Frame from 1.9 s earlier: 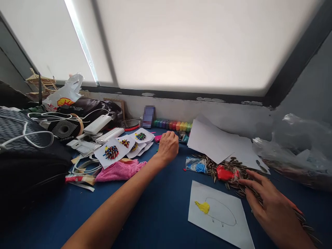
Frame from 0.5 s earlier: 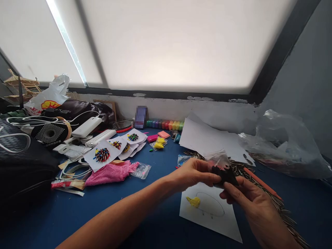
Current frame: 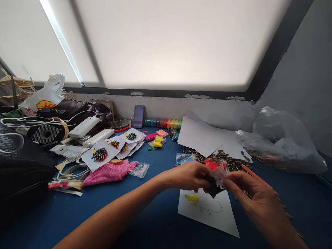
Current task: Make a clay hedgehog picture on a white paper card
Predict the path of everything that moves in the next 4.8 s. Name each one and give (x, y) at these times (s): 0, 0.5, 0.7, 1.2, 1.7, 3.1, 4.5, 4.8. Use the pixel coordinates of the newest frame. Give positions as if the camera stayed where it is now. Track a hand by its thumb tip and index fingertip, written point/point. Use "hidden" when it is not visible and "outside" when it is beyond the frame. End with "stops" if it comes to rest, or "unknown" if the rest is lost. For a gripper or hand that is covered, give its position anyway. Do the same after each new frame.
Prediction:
small plastic bag of black clay: (215, 183) (219, 169) (223, 173) (220, 175) (224, 178) (217, 178) (217, 179) (208, 178)
left hand: (210, 186)/(215, 186) (210, 162)/(210, 156) (230, 185)/(222, 180) (226, 178)/(215, 180) (230, 190)/(222, 192) (223, 171)/(213, 170) (230, 184)/(221, 189) (222, 181)/(215, 187)
right hand: (224, 179)/(223, 181) (223, 177)/(224, 185) (219, 184)/(222, 187) (224, 176)/(216, 184) (221, 178)/(226, 186) (224, 181)/(221, 180) (219, 183)/(218, 186) (213, 181)/(212, 185)

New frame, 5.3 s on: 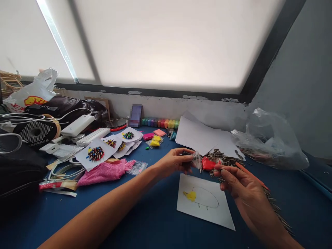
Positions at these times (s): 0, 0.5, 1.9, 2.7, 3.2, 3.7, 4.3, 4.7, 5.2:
small plastic bag of black clay: (193, 162) (189, 161) (186, 166) stops
tiny black clay ball: (220, 170) (214, 179) (197, 189) (196, 192) (193, 191) (192, 191) (192, 191) (193, 193) (193, 193)
left hand: (199, 156)/(195, 155) (194, 157)/(190, 157) (197, 161)/(191, 162) (195, 162)/(192, 164) stops
right hand: (221, 169)/(218, 169) (213, 177)/(215, 183) (198, 190)/(195, 193) (195, 188)/(198, 198) (192, 192)/(189, 194) (192, 191)/(189, 192) (202, 193)/(190, 189) stops

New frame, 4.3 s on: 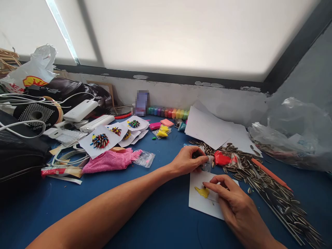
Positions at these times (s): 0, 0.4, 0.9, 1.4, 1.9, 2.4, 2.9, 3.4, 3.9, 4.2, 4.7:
small plastic bag of black clay: (204, 162) (204, 163) (205, 162) (206, 160) (226, 176) (228, 173) (190, 144) (181, 140) (182, 141) stops
small plastic bag of blue clay: hidden hidden hidden hidden (197, 153) (197, 153) (197, 153) (197, 153) (197, 151) (215, 150) (238, 181)
left hand: (210, 158)/(206, 160) (209, 158)/(206, 160) (209, 158)/(206, 160) (211, 153)/(207, 156) (236, 174)/(220, 171) (225, 160)/(215, 165) (183, 140)/(188, 138) (175, 136)/(179, 132) (193, 152)/(196, 150) (206, 145)/(209, 146) (232, 178)/(225, 177)
right hand: (217, 191)/(203, 185) (220, 191)/(204, 188) (219, 192)/(204, 186) (225, 181)/(218, 177) (232, 179)/(230, 185) (243, 175)/(237, 186) (242, 176)/(236, 180) (242, 171)/(242, 180) (235, 178)/(236, 187) (238, 175)/(233, 177) (240, 178)/(234, 193)

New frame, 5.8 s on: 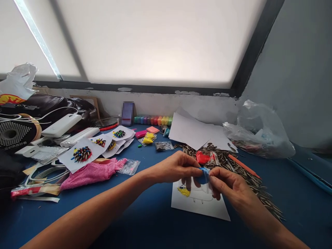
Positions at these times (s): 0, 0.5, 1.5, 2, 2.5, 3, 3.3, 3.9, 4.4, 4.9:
small plastic bag of blue clay: (201, 177) (201, 175) (200, 178) (200, 179) (200, 180) (181, 155) (172, 156) (165, 158) stops
tiny blue clay piece: hidden hidden hidden hidden hidden (217, 171) (215, 177) (212, 178) (210, 182) (211, 174)
left hand: (207, 173)/(203, 181) (207, 169)/(203, 181) (213, 182)/(207, 187) (213, 183)/(207, 188) (207, 186)/(202, 188) (187, 155)/(189, 148) (174, 153)/(177, 143) (219, 182)/(216, 188) (225, 179)/(209, 185) (212, 173)/(213, 175)
right hand: (206, 172)/(208, 184) (206, 177)/(209, 181) (206, 181)/(202, 183) (207, 182)/(205, 187) (205, 184)/(207, 194) (218, 169)/(213, 170) (215, 172)/(211, 179) (208, 176)/(207, 167) (208, 177)/(202, 180) (217, 171)/(213, 177)

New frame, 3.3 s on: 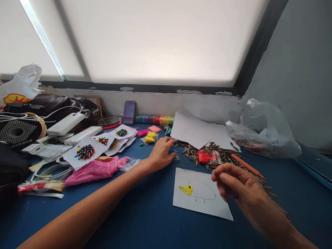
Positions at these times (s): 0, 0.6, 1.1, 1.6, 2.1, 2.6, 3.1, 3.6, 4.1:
small plastic bag of blue clay: (174, 155) (167, 156) stops
tiny blue clay piece: (218, 176) (215, 176) (213, 181) (214, 172) (213, 174) (212, 172) (210, 166) (210, 169) (218, 175)
left hand: (176, 152)/(179, 142) (222, 180)/(219, 187) (228, 177)/(212, 184) (215, 171)/(216, 174) (215, 161)/(201, 178) (216, 171)/(213, 177) (212, 168)/(203, 173) (214, 174)/(203, 175) (215, 171)/(207, 179)
right hand: (218, 170)/(214, 178) (211, 175)/(210, 166) (210, 176)/(205, 179) (220, 170)/(216, 175) (215, 173)/(212, 176) (215, 169)/(216, 162) (213, 171)/(216, 164) (214, 175)/(219, 169) (217, 172)/(219, 171)

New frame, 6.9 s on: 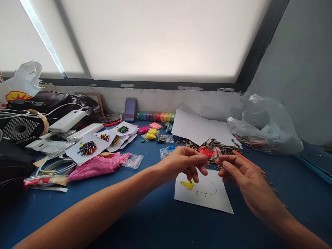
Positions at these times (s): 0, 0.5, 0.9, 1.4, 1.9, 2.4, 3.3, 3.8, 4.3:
tiny blue clay piece: (219, 161) (218, 164) (214, 169) (215, 171) (205, 176) (189, 178) (179, 178) hidden hidden
left hand: (212, 155)/(204, 166) (215, 160)/(208, 170) (219, 169)/(208, 173) (222, 169)/(215, 183) (183, 172)/(188, 169) stops
right hand: (219, 158)/(217, 159) (218, 160)/(217, 171) (212, 171)/(213, 171) (210, 173)/(212, 174) (205, 177)/(205, 178) (189, 177)/(188, 182) (183, 177)/(178, 180) (183, 178)/(178, 179) (188, 180)/(178, 180)

